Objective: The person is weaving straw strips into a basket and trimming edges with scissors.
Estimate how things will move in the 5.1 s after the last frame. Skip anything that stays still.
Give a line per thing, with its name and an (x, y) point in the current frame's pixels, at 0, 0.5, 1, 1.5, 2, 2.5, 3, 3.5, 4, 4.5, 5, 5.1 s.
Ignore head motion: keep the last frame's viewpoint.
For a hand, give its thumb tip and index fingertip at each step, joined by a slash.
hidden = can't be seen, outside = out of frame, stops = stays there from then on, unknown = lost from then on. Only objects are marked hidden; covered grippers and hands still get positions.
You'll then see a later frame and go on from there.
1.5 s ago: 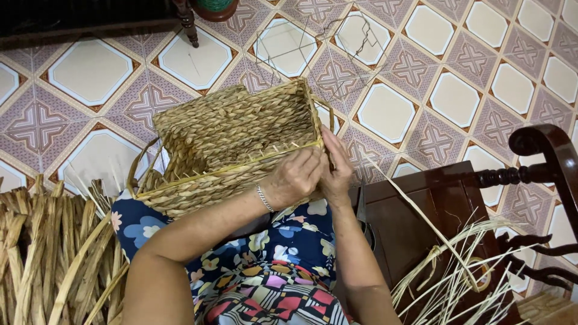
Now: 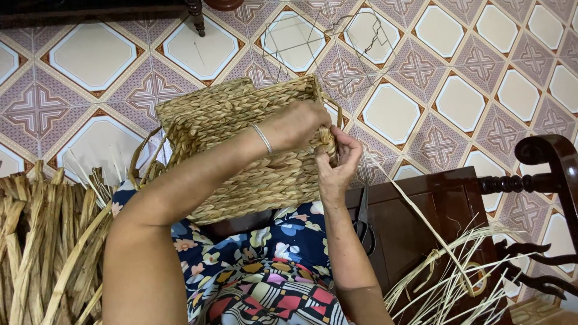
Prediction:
left hand: (311, 128)/(323, 124) (316, 140)/(325, 128) (317, 141)/(322, 132) (309, 150)/(314, 139) (306, 162)/(310, 153) (307, 136)/(302, 135) (305, 138)/(313, 136) (310, 142)/(305, 144) (308, 145)/(318, 139) (310, 148)/(308, 142) (303, 139)/(310, 135) (304, 133)/(304, 132)
right hand: (323, 152)/(341, 135) (321, 150)/(337, 144) (317, 151)/(322, 146) (307, 161)/(313, 163) (330, 142)/(326, 129) (321, 145)/(319, 139) (308, 152)/(321, 134) (313, 154)/(325, 136) (313, 152)/(326, 134) (325, 164)/(352, 145) (332, 163)/(347, 150) (336, 155)/(353, 142)

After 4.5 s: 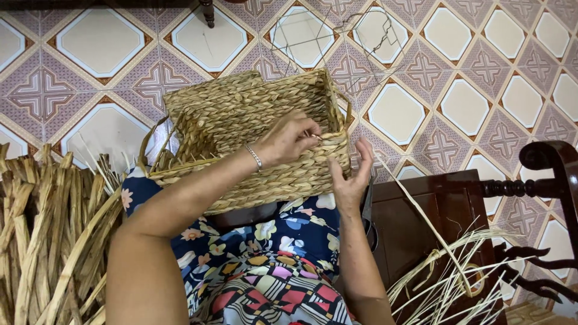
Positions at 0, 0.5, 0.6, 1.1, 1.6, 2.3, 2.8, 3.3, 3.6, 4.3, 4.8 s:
woven straw basket: (255, 144) (256, 146) (260, 142) (256, 122) (266, 130) (262, 134) stops
long flat straw strip: (428, 223) (428, 223) (428, 223) (428, 223) (440, 251) (380, 189) (378, 182) (375, 182) (374, 186) (370, 181) (369, 178)
left hand: (317, 145)/(315, 138) (310, 135)/(317, 131) (312, 129)/(311, 128) (311, 107)/(307, 106) (298, 101)/(297, 104) (315, 103)/(315, 103) (332, 111)/(329, 110) (329, 111)/(333, 106) (332, 112)/(335, 108) stops
right hand: (331, 160)/(358, 142) (338, 159)/(353, 148) (342, 152)/(359, 139) (337, 131)/(348, 110) (379, 168)/(381, 161) (355, 129)/(353, 126) (350, 115)/(350, 121) (337, 114)/(343, 123) stops

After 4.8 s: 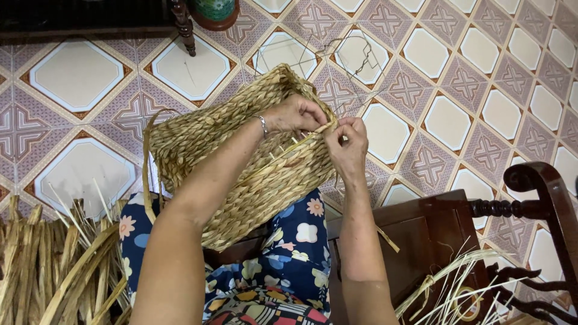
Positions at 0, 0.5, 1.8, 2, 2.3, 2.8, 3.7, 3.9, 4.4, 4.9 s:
woven straw basket: (248, 155) (248, 154) (250, 158) (251, 155) (250, 157) (257, 167) stops
long flat straw strip: (354, 199) (353, 192) (312, 192) (294, 183) (300, 175) (290, 172) (221, 71) (232, 69) (218, 53) (255, 70)
left hand: (319, 128)/(324, 124) (317, 122)/(315, 121) (312, 133)/(308, 129) (317, 141)/(311, 129) (313, 120)/(302, 134) (304, 121)/(313, 141) (160, 25)/outside (160, 25)/(151, 0) (217, 70)/(222, 74) (314, 129)/(311, 130)
right hand: (325, 131)/(333, 141) (324, 133)/(330, 139) (314, 188)/(311, 185) (308, 169)/(304, 167) (313, 142)/(324, 139) (332, 156)/(336, 161) (339, 152)/(343, 152) (337, 155)/(336, 152) (326, 154)/(335, 154) (326, 154)/(335, 154)

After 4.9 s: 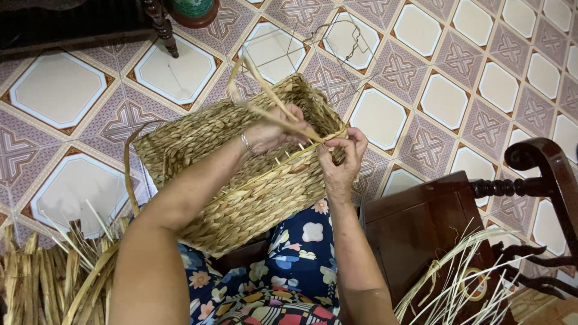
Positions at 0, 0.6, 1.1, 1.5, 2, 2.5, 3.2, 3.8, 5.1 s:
long flat straw strip: (239, 65) (250, 76) (266, 57) (283, 50) (279, 51) (276, 48) (273, 47) (278, 49) (334, 215)
left hand: (306, 122)/(303, 123) (307, 137)/(310, 132) (309, 139)/(313, 134) (308, 136)/(309, 135) (309, 136)/(314, 132) (313, 136)/(314, 129) (311, 134)/(316, 130) (315, 129)/(316, 121) (323, 134)/(320, 135)
right hand: (319, 146)/(329, 146) (318, 141)/(329, 136) (319, 141)/(328, 138) (319, 141)/(330, 140) (314, 144)/(322, 137) (325, 138)/(330, 137) (311, 145)/(322, 141) (320, 153)/(324, 156) (331, 187)/(327, 175)

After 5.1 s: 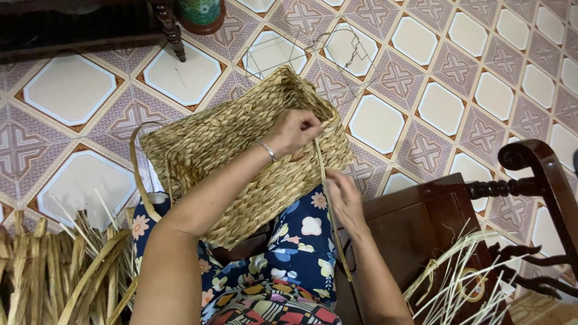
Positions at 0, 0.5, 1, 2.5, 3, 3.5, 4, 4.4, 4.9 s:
long flat straw strip: (331, 209) (331, 204) (317, 187) (194, 75) (257, 63) (286, 53) (270, 66) (311, 159) (324, 214)
left hand: (319, 131)/(316, 132) (304, 137)/(305, 137) (314, 121)/(308, 137) (114, 35)/(111, 29) (297, 129)/(293, 121) (305, 134)/(304, 122) (302, 129)/(304, 125) (306, 130)/(309, 125) (305, 132)/(309, 130)
right hand: (328, 182)/(324, 171) (325, 183)/(325, 191) (326, 128)/(327, 110) (309, 145)/(325, 118) (307, 144)/(324, 118) (309, 142)/(334, 121) (308, 139)/(312, 141) (327, 216)/(325, 216) (346, 277)/(337, 268)

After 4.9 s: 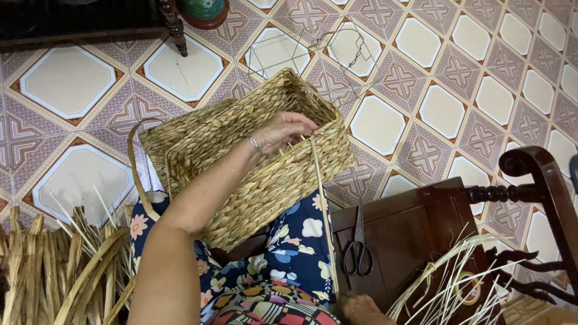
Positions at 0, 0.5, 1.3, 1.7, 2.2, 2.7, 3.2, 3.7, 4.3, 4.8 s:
long flat straw strip: (325, 215) (327, 212) (331, 207) (324, 208) (295, 128) (249, 65) (236, 61) (256, 56) (272, 59) (277, 54)
left hand: (309, 131)/(313, 130) (313, 134)/(308, 131) (302, 139)/(305, 139) (313, 141)/(308, 137) (290, 92)/(293, 98) (218, 25)/(213, 15) (195, 42)/(191, 10) (255, 75)/(266, 92) (302, 130)/(301, 115) (307, 127)/(310, 117)
right hand: (345, 279)/(337, 269) (319, 166)/(311, 170) (328, 177)/(324, 188) (329, 169)/(325, 176) (314, 136)/(319, 123) (311, 141)/(321, 123) (311, 142)/(322, 123) (311, 140)/(322, 121) (313, 140)/(329, 116) (309, 139)/(320, 134)

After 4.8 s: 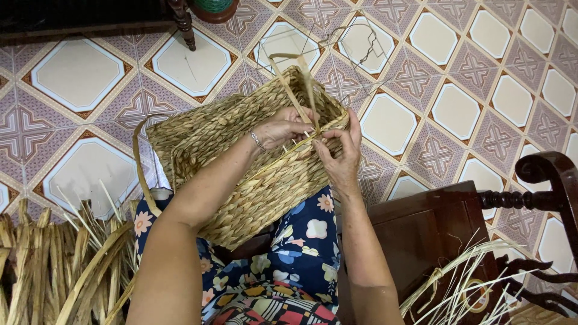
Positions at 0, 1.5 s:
long flat straw strip: (284, 57) (326, 211)
left hand: (312, 130)/(315, 120) (317, 130)/(309, 137)
right hand: (314, 142)/(325, 137) (334, 201)/(331, 190)

